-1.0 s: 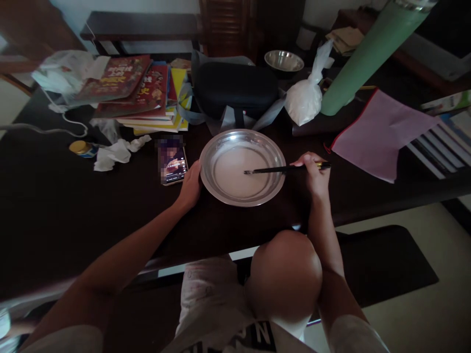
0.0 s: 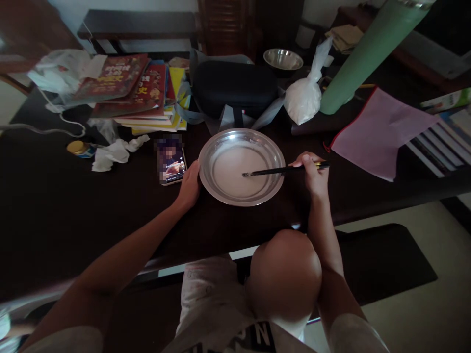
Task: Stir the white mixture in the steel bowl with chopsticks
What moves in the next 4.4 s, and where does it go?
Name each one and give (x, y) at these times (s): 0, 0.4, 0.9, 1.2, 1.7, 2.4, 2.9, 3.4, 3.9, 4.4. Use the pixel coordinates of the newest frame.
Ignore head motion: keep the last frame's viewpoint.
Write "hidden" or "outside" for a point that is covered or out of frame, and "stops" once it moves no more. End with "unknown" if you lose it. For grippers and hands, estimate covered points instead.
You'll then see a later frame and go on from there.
pair of black chopsticks: (286, 170) (279, 172) (284, 166) (284, 167) (277, 171) (277, 168) (286, 169) (277, 168) (285, 169) (280, 166)

